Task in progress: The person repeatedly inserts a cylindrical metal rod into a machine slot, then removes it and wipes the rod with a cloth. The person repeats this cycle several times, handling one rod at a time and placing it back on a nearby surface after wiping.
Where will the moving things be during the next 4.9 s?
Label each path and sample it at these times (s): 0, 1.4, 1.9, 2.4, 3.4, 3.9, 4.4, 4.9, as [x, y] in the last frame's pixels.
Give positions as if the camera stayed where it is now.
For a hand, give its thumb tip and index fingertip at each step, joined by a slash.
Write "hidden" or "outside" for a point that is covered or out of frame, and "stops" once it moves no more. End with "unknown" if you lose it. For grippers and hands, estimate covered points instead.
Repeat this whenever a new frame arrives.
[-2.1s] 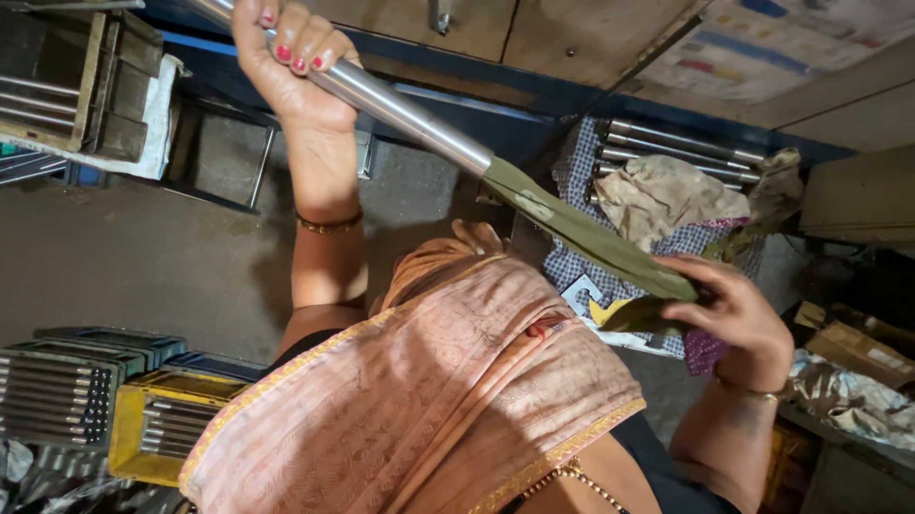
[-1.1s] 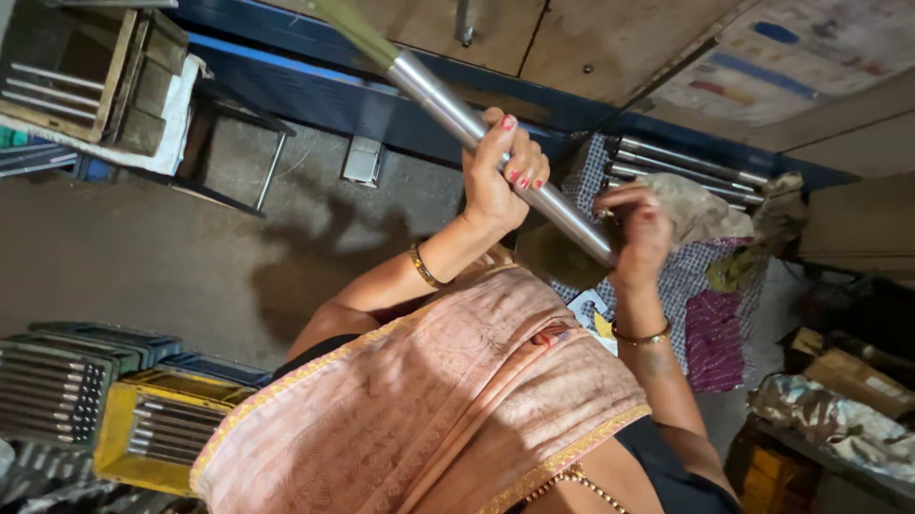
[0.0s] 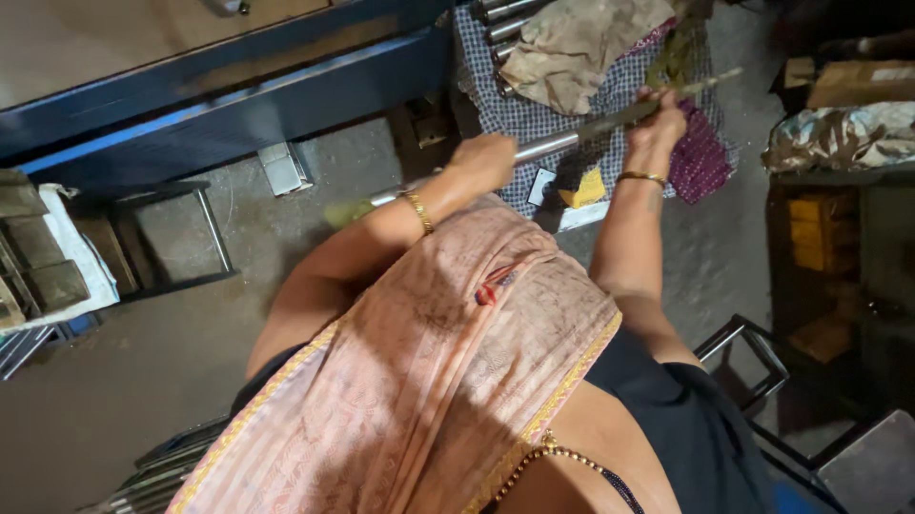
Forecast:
shiny steel tube: [479, 164] [402, 178] [349, 230] [314, 309] [306, 339] [282, 320] [252, 302] [303, 286]
olive green cloth: [632, 113] [555, 119] stops
left hand: [500, 167]/[505, 160] [405, 182]/[399, 165] [371, 228]/[352, 222] [337, 289]/[320, 277] [351, 289]/[336, 275] [342, 281]/[326, 276] [236, 286]/[244, 294] [259, 244]/[272, 250]
right hand: [687, 73]/[675, 72] [469, 151]/[459, 105] [290, 197]/[288, 178] [320, 347]/[290, 332] [303, 379]/[260, 361] [273, 361]/[242, 340] [336, 239]/[310, 229] [308, 348]/[275, 314]

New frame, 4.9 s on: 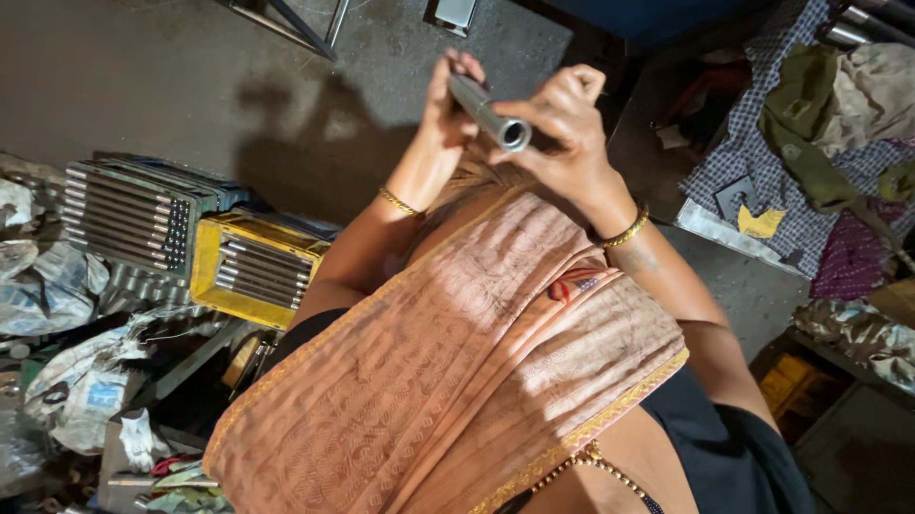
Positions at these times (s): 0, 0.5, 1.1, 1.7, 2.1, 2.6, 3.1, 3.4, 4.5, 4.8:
shiny steel tube: [486, 109] [487, 130] [478, 131] [469, 116] [479, 124] [504, 130] [619, 126] [658, 107] [773, 328] [688, 301]
left hand: [446, 41]/[454, 56] [498, 83]/[537, 96] [478, 60]/[487, 82] [454, 38]/[467, 63] [463, 59]/[474, 89] [507, 112]/[518, 121] [538, 7]/[551, 23] outside/[585, 14] [655, 208]/[694, 186] [638, 205]/[688, 186]
right hand: [489, 162]/[501, 107] [464, 184]/[470, 129] [470, 199]/[464, 160] [477, 203]/[482, 157] [485, 196]/[503, 139] [470, 149]/[504, 110] [657, 209]/[708, 175] [717, 197]/[749, 183] [752, 309]/[758, 312] [678, 290]/[679, 293]

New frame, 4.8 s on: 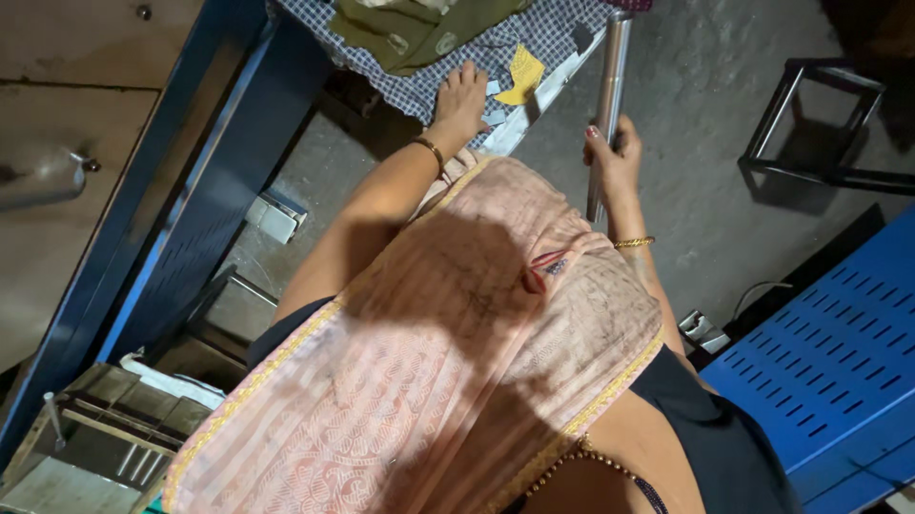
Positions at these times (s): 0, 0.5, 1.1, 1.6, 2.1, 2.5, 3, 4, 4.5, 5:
shiny steel tube: [608, 121] [590, 117] [576, 115] [547, 114] [545, 121] [542, 125] [545, 115] [561, 111] [503, 90] [420, 181]
flat C-shaped metal gauge: [493, 100] [493, 103] [483, 84] [470, 62] [476, 68] [491, 67] [493, 57] [481, 88] [479, 91] [476, 96]
left hand: [488, 128]/[484, 70] [481, 123]/[490, 73] [492, 49]/[495, 52] outside/[490, 37] [491, 9]/[499, 46] [505, 11]/[508, 50] outside/[508, 41] [474, 61]/[481, 66] [481, 86]/[474, 41] [363, 165]/[361, 166]
right hand: [589, 130]/[595, 126] [572, 120]/[582, 123] [559, 115]/[569, 126] [529, 128]/[546, 125] [529, 134]/[541, 137] [539, 128]/[543, 143] [521, 131]/[542, 121] [533, 120]/[553, 116] [483, 113]/[497, 97] [428, 193]/[431, 165]

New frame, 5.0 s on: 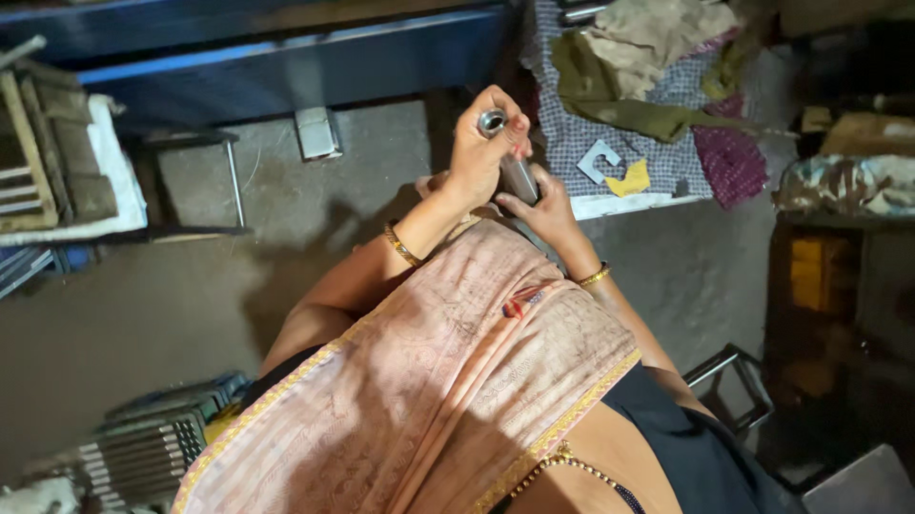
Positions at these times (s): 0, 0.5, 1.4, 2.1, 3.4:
shiny steel tube: [519, 178] [409, 180] [343, 90] [149, 113] [89, 161]
left hand: [524, 119]/[511, 123] [326, 114]/[329, 130] [201, 103]/[166, 102] [168, 95]/[172, 96] [94, 134]/[77, 174]
right hand: [498, 199]/[517, 183] [470, 233]/[470, 217] [422, 127]/[439, 113] [224, 115]/[239, 111] [297, 55]/[301, 57]

